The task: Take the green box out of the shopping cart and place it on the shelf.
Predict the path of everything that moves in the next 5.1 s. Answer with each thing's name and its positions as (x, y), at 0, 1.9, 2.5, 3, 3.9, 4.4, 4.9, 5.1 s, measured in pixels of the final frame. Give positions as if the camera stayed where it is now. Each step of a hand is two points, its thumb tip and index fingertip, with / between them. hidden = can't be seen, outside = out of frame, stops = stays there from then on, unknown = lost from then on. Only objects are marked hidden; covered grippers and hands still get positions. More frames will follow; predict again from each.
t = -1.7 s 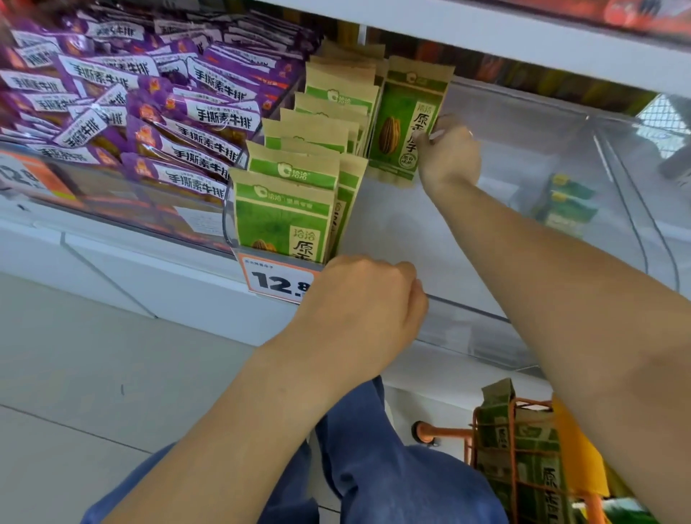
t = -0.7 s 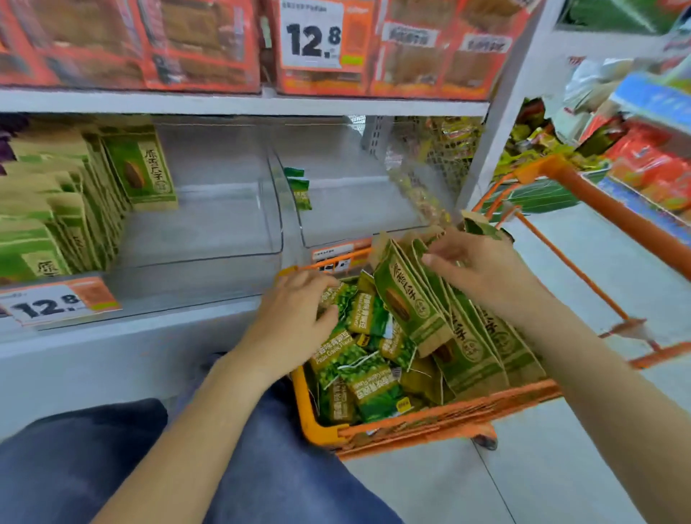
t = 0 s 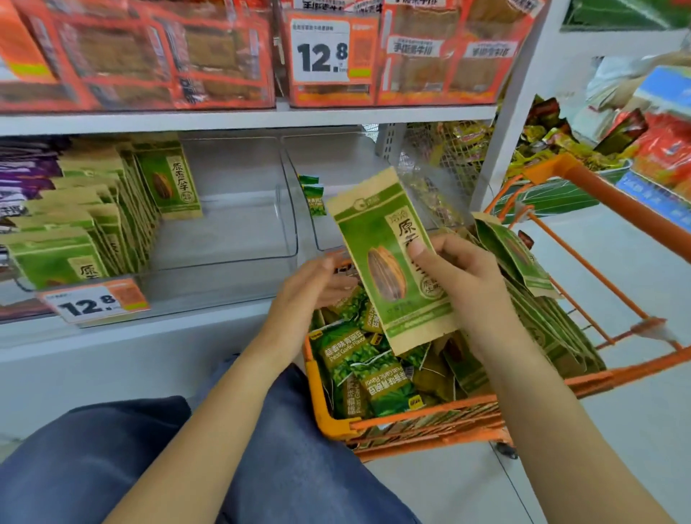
green sunflower seed packet: (393, 263) (177, 175) (175, 177) (175, 177) hidden hidden hidden hidden
green sunflower seed packet: hidden hidden (449, 268) (366, 254) (174, 173) (175, 177) (176, 181) (177, 174)
left hand: (343, 258)/(355, 261) (172, 183)/(156, 148) (375, 274)/(376, 262) (308, 191)/(323, 197) (173, 186)/(166, 166) unknown
right hand: (411, 243)/(411, 264) (236, 242)/(249, 259) (428, 284)/(466, 263) (369, 265)/(370, 275) (279, 234)/(271, 230) (281, 234)/(271, 232) (281, 234)/(272, 234) (292, 230)/(287, 221)

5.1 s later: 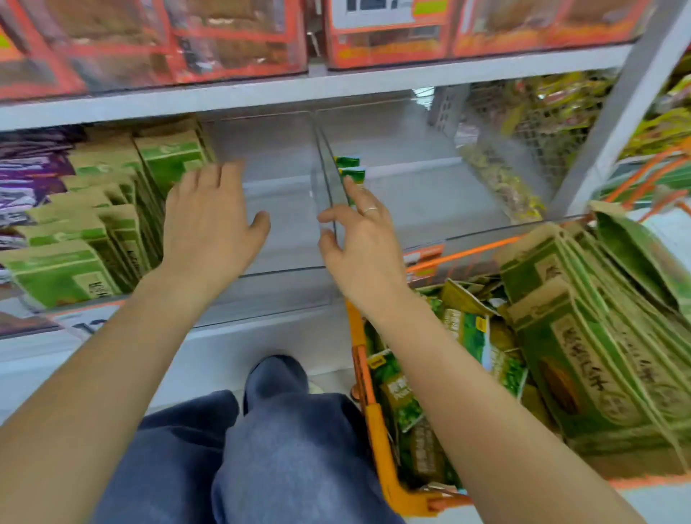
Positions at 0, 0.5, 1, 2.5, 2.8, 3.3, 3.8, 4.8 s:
green sunflower seed packet: (578, 373) (580, 374) (501, 351) (189, 188) (191, 187) (182, 189) stops
green sunflower seed packet: (646, 257) (646, 257) (646, 257) (646, 257) (646, 257) (646, 257) (630, 252) (310, 274)
left hand: (264, 214)/(234, 167) (423, 310)/(407, 269) (379, 238)/(403, 242) (164, 168)/(158, 135) (173, 198)/(165, 151) (455, 304)/(444, 271) (437, 323)/(433, 296) (230, 246)/(224, 231)
right hand: (326, 235)/(320, 222) (566, 338)/(615, 329) (526, 311)/(545, 331) (315, 238)/(328, 180) (311, 239)/(327, 177) (615, 275)/(640, 252) (643, 262)/(645, 243) (375, 255)/(332, 276)

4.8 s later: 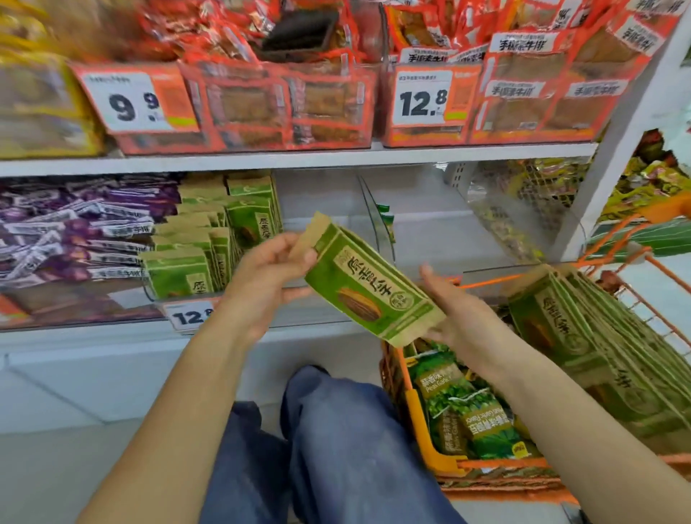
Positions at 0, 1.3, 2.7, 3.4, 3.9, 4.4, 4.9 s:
green sunflower seed packet: (369, 283) (265, 237) (265, 281) (265, 281) (265, 281) hidden hidden
green sunflower seed packet: (553, 322) hidden (552, 334) (463, 305) (311, 247) (273, 279) (266, 263)
left hand: (321, 257)/(319, 246) (254, 216)/(255, 216) (436, 321)/(432, 300) (409, 230)/(408, 219) (223, 253)/(210, 233) (204, 270)/(187, 240) (202, 270)/(187, 241)
right hand: (419, 271)/(384, 286) (371, 266)/(378, 234) (540, 298)/(584, 262) (478, 294)/(464, 272) (319, 235)/(323, 232) (277, 276)/(279, 274) (268, 282)/(263, 269)

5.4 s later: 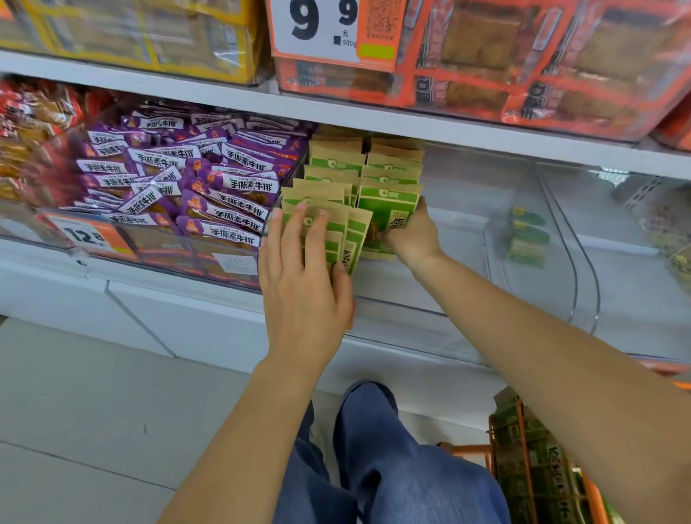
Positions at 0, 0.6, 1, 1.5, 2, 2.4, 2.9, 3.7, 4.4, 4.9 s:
green sunflower seed packet: hidden hidden hidden hidden hidden hidden outside outside (417, 231) (386, 236)
left hand: (332, 263)/(319, 217) (331, 262)/(317, 215) (333, 263)/(306, 206) (340, 270)/(244, 206) (333, 268)/(245, 208) (383, 267)/(337, 198) (661, 461)/(668, 409) outside (309, 250)/(279, 212) (330, 253)/(290, 209)
right hand: (376, 233)/(415, 199) (376, 206)/(414, 194) (404, 219)/(436, 219) (340, 284)/(323, 274) (337, 277)/(318, 251) (439, 316)/(424, 262) outside outside (419, 240)/(426, 216) (392, 236)/(417, 243)

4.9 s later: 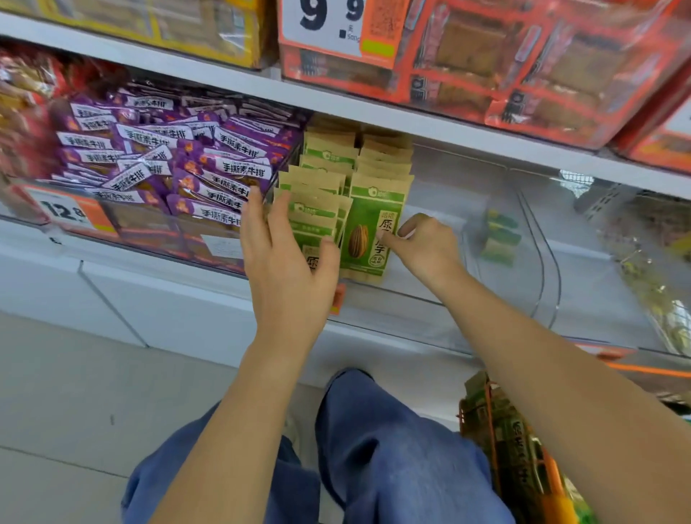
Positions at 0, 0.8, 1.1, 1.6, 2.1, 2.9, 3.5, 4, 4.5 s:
green sunflower seed packet: (373, 227) (377, 263) (377, 263) (377, 263) (377, 263) hidden hidden hidden hidden
green sunflower seed packet: outside outside outside (673, 464) (499, 241) (365, 260) (369, 239) (364, 238) (362, 237)
left hand: (322, 236)/(285, 193) (594, 437)/(562, 381) (576, 424)/(570, 377) (573, 356)/(557, 308) (366, 233)/(368, 231) (281, 232)/(260, 199) (288, 235)/(271, 202) (298, 247)/(249, 201) (305, 258)/(263, 210)
right hand: (378, 227)/(400, 236) outside outside (639, 413)/(594, 380) (482, 259)/(490, 248) (368, 285)/(368, 263) (354, 255)/(377, 235) (348, 256)/(382, 213) (348, 249)/(365, 213)

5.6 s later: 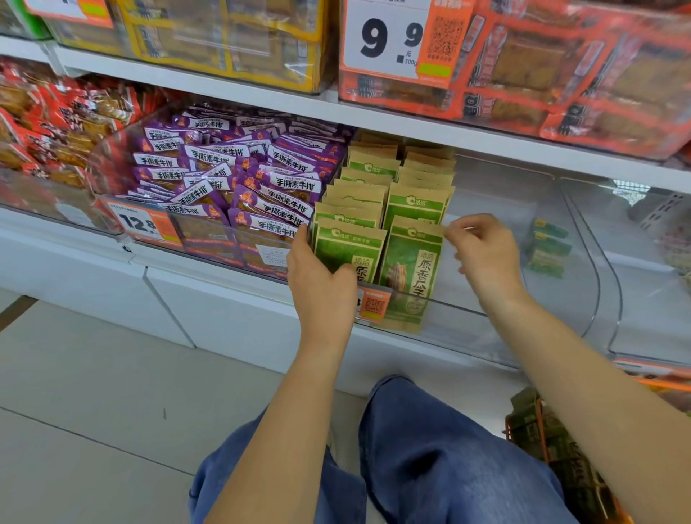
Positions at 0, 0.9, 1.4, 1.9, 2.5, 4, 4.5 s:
green sunflower seed packet: (409, 273) (407, 248) (407, 273) (407, 273) (407, 273) hidden hidden
green sunflower seed packet: hidden hidden hidden outside outside (414, 274) (413, 267)
left hand: (348, 271)/(320, 227) (347, 271)/(325, 224) (357, 266)/(313, 205) outside (655, 438)/(663, 400) (337, 238)/(320, 202) (338, 238)/(318, 204)
right hand: (443, 223)/(447, 223) (404, 258)/(434, 246) (453, 265)/(472, 255) outside outside (415, 283)/(417, 270) (407, 298)/(411, 270)

